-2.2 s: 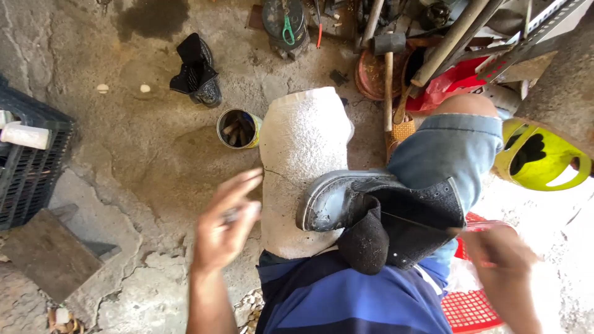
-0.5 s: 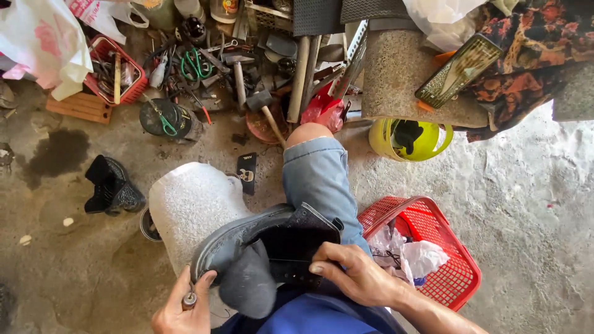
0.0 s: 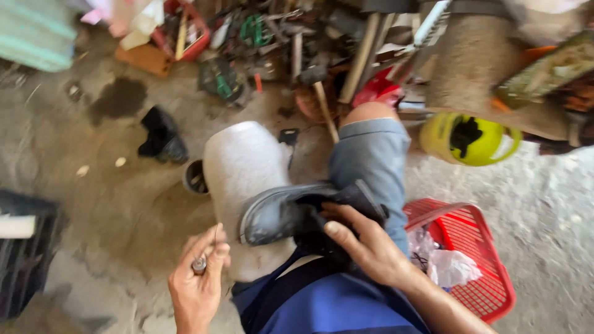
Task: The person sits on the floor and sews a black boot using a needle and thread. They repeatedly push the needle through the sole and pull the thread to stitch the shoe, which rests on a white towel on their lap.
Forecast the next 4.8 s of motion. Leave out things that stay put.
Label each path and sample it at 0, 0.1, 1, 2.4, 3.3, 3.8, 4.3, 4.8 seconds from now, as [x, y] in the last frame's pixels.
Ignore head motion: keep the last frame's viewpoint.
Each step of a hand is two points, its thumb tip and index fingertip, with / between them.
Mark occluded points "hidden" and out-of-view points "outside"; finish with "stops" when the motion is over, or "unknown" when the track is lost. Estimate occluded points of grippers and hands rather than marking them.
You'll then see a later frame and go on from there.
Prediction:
black leather boot: [314, 218] [316, 219] [335, 209] [337, 205] [332, 205] [332, 218] [322, 211] [310, 215]
sewing awl: [199, 265] [173, 273] [235, 254] [229, 246] [229, 247] [224, 236] [228, 236] [233, 236]
thin black thread: [293, 233] [286, 233] [232, 229] [232, 229] [232, 229] [229, 228] [234, 234] [242, 243]
left hand: [222, 249]/[219, 229] [192, 253]/[195, 240] [243, 261]/[241, 238] [221, 266]/[235, 236] [241, 254]/[254, 225] [224, 248]/[240, 227] [224, 250]/[240, 228] [219, 250]/[231, 231]
right hand: [330, 226]/[321, 206] [324, 222]/[314, 207] [283, 219]/[286, 199] [276, 213]/[281, 204] [269, 219]/[270, 206] [428, 239]/[427, 229] [337, 236]/[339, 233] [349, 232]/[340, 246]

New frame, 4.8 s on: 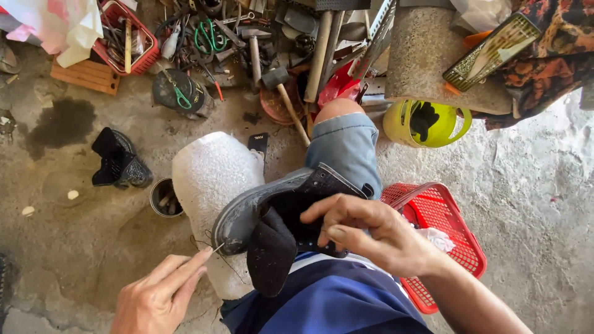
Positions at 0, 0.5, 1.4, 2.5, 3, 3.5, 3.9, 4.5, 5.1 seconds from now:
black leather boot: [290, 218] [290, 216] [310, 229] [309, 227] [311, 227] [306, 231] [320, 222] [321, 224] [308, 231]
sewing awl: [212, 253] [214, 251] [213, 254] [223, 250] [148, 280] [174, 286] [190, 285] [177, 288] [203, 266]
thin black thread: [223, 260] [225, 260] [242, 265] [238, 268] [217, 244] [219, 245] [219, 245] [219, 247] [235, 262]
left hand: [199, 272]/[209, 249] [201, 273]/[212, 247] [221, 260]/[225, 250] [221, 258]/[218, 253] [177, 277]/[145, 287] [198, 276]/[200, 282] [215, 274]/[223, 274] [193, 274]/[198, 288] [214, 249]/[204, 225]
right hand: [332, 229]/[325, 244] [278, 211]/[262, 214] [287, 238]/[271, 231] [298, 234]/[291, 235] [296, 237]/[295, 236] [300, 253]/[293, 234] [228, 270]/[219, 228] [228, 266]/[221, 225] [291, 251]/[288, 224]

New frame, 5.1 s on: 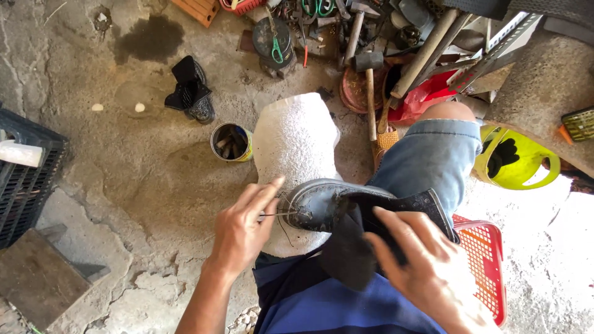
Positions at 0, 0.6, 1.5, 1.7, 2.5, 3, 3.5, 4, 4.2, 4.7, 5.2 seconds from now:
black leather boot: [367, 221] [370, 225] [367, 222] [369, 219] [345, 216] [331, 217] [324, 213] [330, 209] [334, 210] [342, 211] [364, 208]
sewing awl: [265, 215] [145, 247] [250, 229] [249, 223] [254, 223] [245, 229] [238, 225] [241, 223] [245, 223] [250, 220] [277, 213]
thin black thread: [283, 223] [268, 216] [377, 236] [384, 242] hidden hidden hidden hidden hidden hidden hidden
left hand: [276, 204]/[279, 178] [166, 234]/[162, 221] [282, 221]/[290, 225] [283, 216]/[291, 219] [288, 217]/[276, 194] [277, 219]/[263, 197] [270, 216]/[256, 195] [275, 215]/[263, 194] [279, 217]/[270, 196] [281, 216]/[275, 197] [306, 210]/[298, 192]
right hand: [369, 234]/[377, 207] [507, 264]/[522, 231] [387, 243]/[411, 269] [396, 249]/[419, 279] [536, 173]/[552, 165] outside outside [557, 156]/[568, 135] [462, 189]/[477, 171] [386, 251]/[386, 234] [361, 198]/[342, 188]

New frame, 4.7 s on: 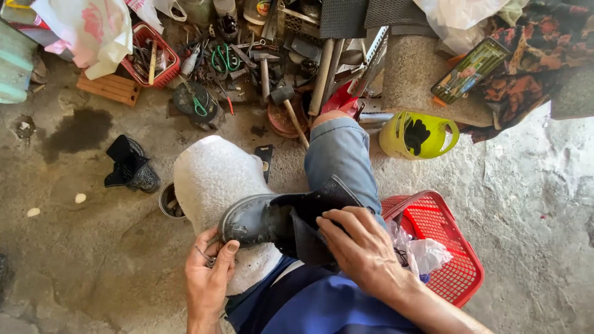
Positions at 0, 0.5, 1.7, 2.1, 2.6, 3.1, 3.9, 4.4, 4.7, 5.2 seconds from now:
black leather boot: [292, 221] [314, 209] [309, 200] [312, 200] [309, 203] [314, 205] [310, 210] [308, 204] [306, 205] [301, 220]
sewing awl: [207, 258] [230, 242] [242, 234] [240, 235] [228, 255] [228, 240] [235, 230] stops
left hand: [234, 243]/[227, 229] [255, 229]/[246, 217] [231, 259]/[242, 230] [229, 263]/[240, 230] [233, 270]/[246, 231] [229, 251]/[248, 222] [223, 250]/[235, 227] [220, 257]/[232, 233] [219, 254]/[232, 233] [224, 247]/[230, 229]
right hand: [324, 234]/[318, 218] [294, 200]/[281, 199] [272, 209]/[270, 204] [273, 209]/[271, 204] [275, 218]/[270, 204] [278, 213]/[271, 209] [326, 223]/[310, 197] [321, 223]/[318, 223] [329, 211]/[325, 220] [283, 218]/[277, 216]

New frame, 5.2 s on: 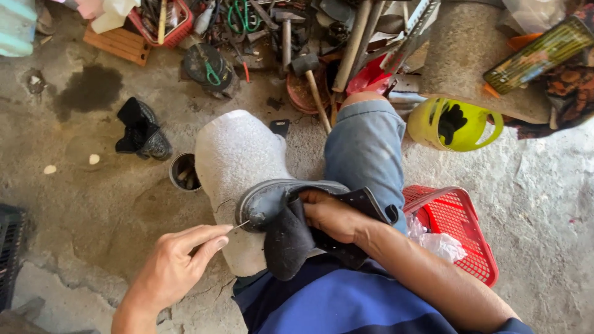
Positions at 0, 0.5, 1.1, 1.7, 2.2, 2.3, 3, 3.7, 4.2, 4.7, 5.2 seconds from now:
black leather boot: [311, 215] [310, 217] [313, 217] [316, 214] [317, 211] [316, 210] [320, 208] [295, 208] [317, 209] stops
sewing awl: [234, 228] [224, 228] [239, 226] [238, 224] [147, 243] [169, 250] [211, 249] [169, 261] [180, 261] [213, 271] [230, 244]
thin black thread: [226, 204] [224, 207] [224, 210] [224, 211] [204, 231] [224, 217] [226, 214] [226, 234] [229, 236] [353, 200] [354, 204]
left hand: [226, 245]/[233, 226] [233, 235]/[230, 235] [243, 234]/[237, 230] [240, 228]/[230, 225] [172, 242]/[137, 263] [211, 248]/[184, 227] [234, 238]/[236, 223] [194, 247]/[190, 251] [209, 246]/[203, 246] [241, 262]/[244, 241] [226, 219]/[228, 203]
right hand: [292, 210]/[285, 208] [291, 219]/[278, 212] [294, 214]/[283, 208] [308, 210]/[306, 212] [309, 211]/[310, 214] [314, 212]/[307, 208] [251, 240]/[231, 219] [304, 209]/[297, 196] [344, 212]/[362, 223] [403, 203]/[421, 226] [396, 211]/[412, 226]

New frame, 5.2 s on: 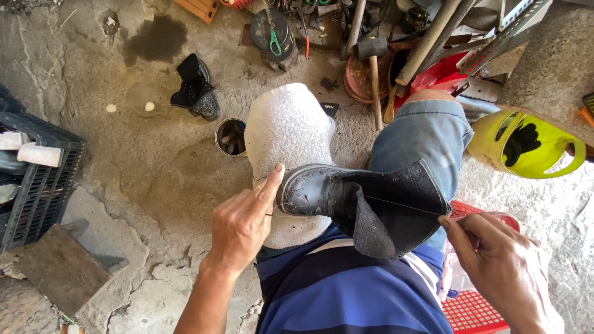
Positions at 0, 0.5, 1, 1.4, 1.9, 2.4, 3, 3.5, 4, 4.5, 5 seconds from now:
black leather boot: [364, 204] [364, 204] [364, 204] [359, 206] [362, 203] [360, 200] [360, 195] [362, 191] [367, 191] [362, 196] [358, 199]
sewing awl: [267, 214] [235, 219] [208, 236] [253, 233] [268, 227] [268, 220] [267, 192] [283, 189] [281, 198] [275, 204] [276, 205]
thin black thread: [401, 205] [402, 205] [265, 202] [278, 209] [388, 219] hidden hidden [277, 178] [277, 178] [277, 178] hidden
left hand: [267, 189]/[275, 174] [254, 218]/[255, 183] [230, 223]/[227, 202] [276, 226]/[280, 220] [285, 212]/[287, 210] [292, 209]/[287, 194] [289, 191]/[276, 170] [272, 211]/[283, 188] [272, 216]/[290, 191] [269, 224]/[290, 190] [273, 216]/[298, 186]
right hand: [444, 222]/[458, 243] [456, 223]/[467, 247] [401, 230]/[395, 210] [394, 226]/[403, 227] [423, 224]/[439, 246] [342, 176]/[328, 180] [330, 177]/[324, 177] [332, 174]/[325, 174] [336, 172]/[329, 176] [329, 189]/[327, 181] [321, 192]/[316, 182]

